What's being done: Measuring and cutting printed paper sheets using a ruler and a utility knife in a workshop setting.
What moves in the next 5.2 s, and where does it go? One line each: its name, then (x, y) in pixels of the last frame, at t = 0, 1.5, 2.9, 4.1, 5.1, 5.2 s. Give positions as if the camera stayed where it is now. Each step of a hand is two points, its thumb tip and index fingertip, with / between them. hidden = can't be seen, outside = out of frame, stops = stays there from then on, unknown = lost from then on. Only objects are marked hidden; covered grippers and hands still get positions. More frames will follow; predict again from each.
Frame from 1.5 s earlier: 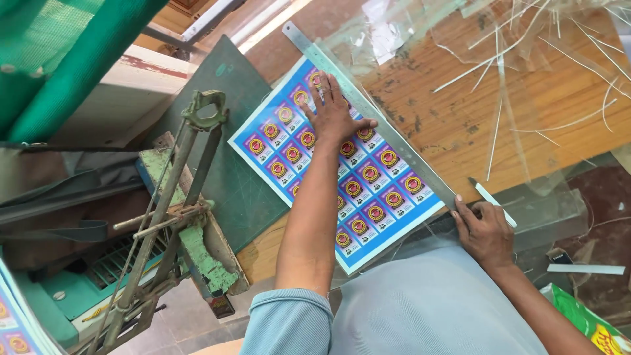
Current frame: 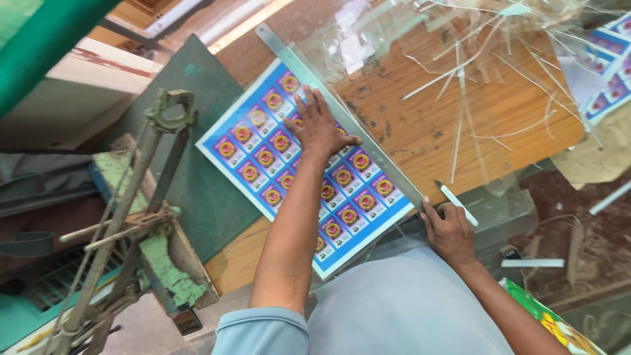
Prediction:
white utility knife: (457, 204) (293, 73) (350, 143) (444, 215) (459, 148) (462, 139)
left hand: (361, 144)/(313, 91) (350, 152)/(300, 99) (348, 152)/(301, 97) (351, 141)/(300, 86) (352, 135)/(308, 95) (352, 133)/(311, 95)
right hand: (422, 217)/(422, 197) (301, 81)/(294, 65) (359, 156)/(348, 134) (449, 229)/(444, 204) (463, 152)/(449, 147) (466, 143)/(453, 149)

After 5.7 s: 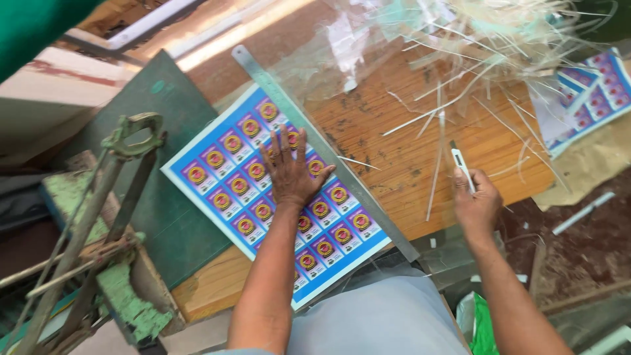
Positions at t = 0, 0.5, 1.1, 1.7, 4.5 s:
blue printed label sheet: (278, 195) (265, 199) (210, 249) (152, 350) (165, 275)
steel ruler: (324, 154) (299, 144) (296, 137) (319, 144) (319, 144)
white utility knife: (462, 170) (432, 200) stops
left hand: (333, 167)/(298, 130) (226, 220)/(181, 237) (163, 292)/(159, 286) outside (224, 324)/(211, 322)
right hand: (457, 171)/(457, 181) (363, 214)/(370, 192) (326, 187)/(337, 170) (304, 204)/(312, 170) (489, 33)/(479, 11)

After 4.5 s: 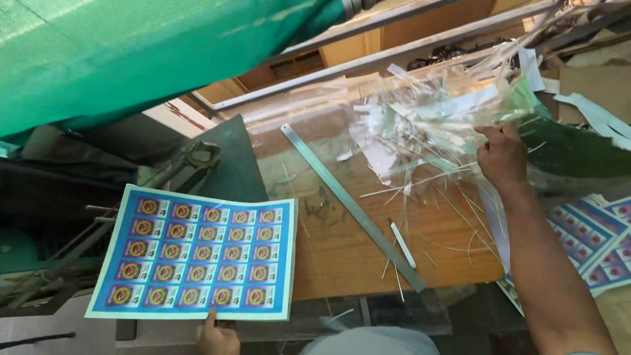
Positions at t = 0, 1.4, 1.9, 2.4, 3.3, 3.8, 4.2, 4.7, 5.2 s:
blue printed label sheet: (199, 254) hidden (243, 242) (211, 249) (256, 242) (248, 245) stops
steel ruler: (351, 205) (351, 205) (351, 205) (338, 179) (322, 191) (293, 210) (308, 208) stops

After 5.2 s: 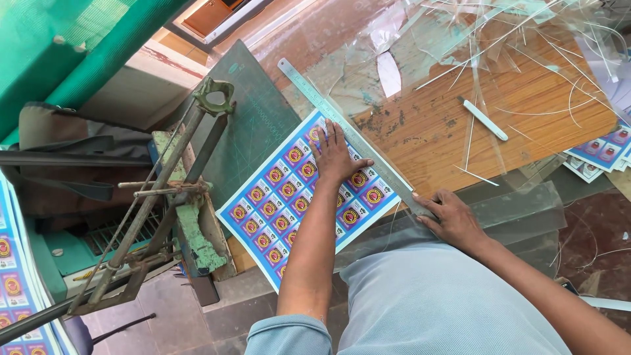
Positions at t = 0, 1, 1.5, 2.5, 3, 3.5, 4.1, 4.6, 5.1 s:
white utility knife: (484, 119) (484, 119) (484, 119) (484, 119) (464, 119) (334, 113) (325, 111) (324, 111) (333, 118)
right hand: (419, 221)/(413, 198) (420, 220)/(413, 197) (419, 219)/(413, 197) (457, 162)/(463, 142) (461, 123)/(467, 112) (337, 119)/(334, 103) (331, 122)/(324, 107) (329, 122)/(323, 106) (337, 127)/(330, 110)

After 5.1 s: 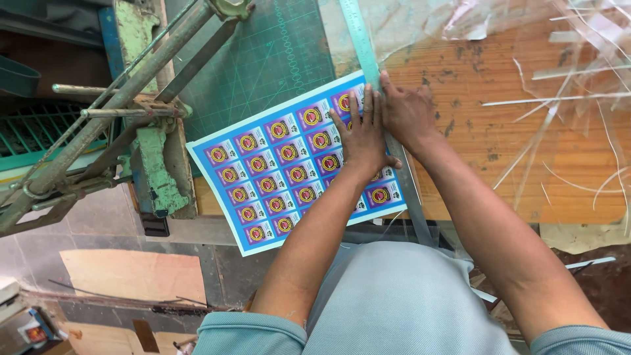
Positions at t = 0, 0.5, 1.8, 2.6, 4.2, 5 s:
blue printed label sheet: (301, 163) (301, 163) (302, 152) (159, 186) (269, 163) (306, 161)
steel ruler: (386, 113) (386, 113) (391, 114) (480, 130) (466, 154) (464, 151)
white utility knife: (385, 87) (420, 186) (479, 232) stops
left hand: (399, 169)/(376, 93) (404, 167)/(377, 87) (236, 198)/(223, 190) (114, 303)/(115, 277) (260, 265)/(257, 247) (333, 273)/(337, 278)
right hand: (384, 100)/(384, 73) (422, 210)/(423, 185) (406, 217)/(424, 213) (452, 222)/(456, 218) unknown

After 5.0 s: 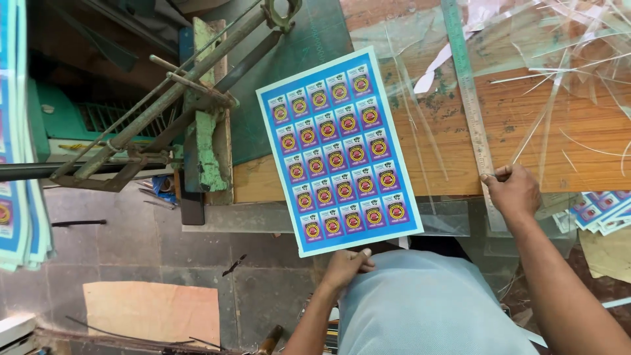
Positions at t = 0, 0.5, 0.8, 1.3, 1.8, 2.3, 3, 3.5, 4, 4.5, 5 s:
steel ruler: (473, 113) (448, 90) (385, 106) (380, 109) (387, 104) (386, 101) stops
left hand: (364, 247)/(368, 257) (329, 173)/(291, 143) (336, 175)/(298, 145) (373, 123)/(354, 85) (389, 124)/(369, 68) (389, 126)/(370, 66) (389, 127)/(371, 68) (388, 127)/(371, 68) (387, 131)/(371, 67) stops
right hand: (484, 177)/(498, 177) (454, 180)/(472, 164) (406, 188)/(420, 170) (405, 203)/(413, 183) (407, 206)/(413, 184) stops

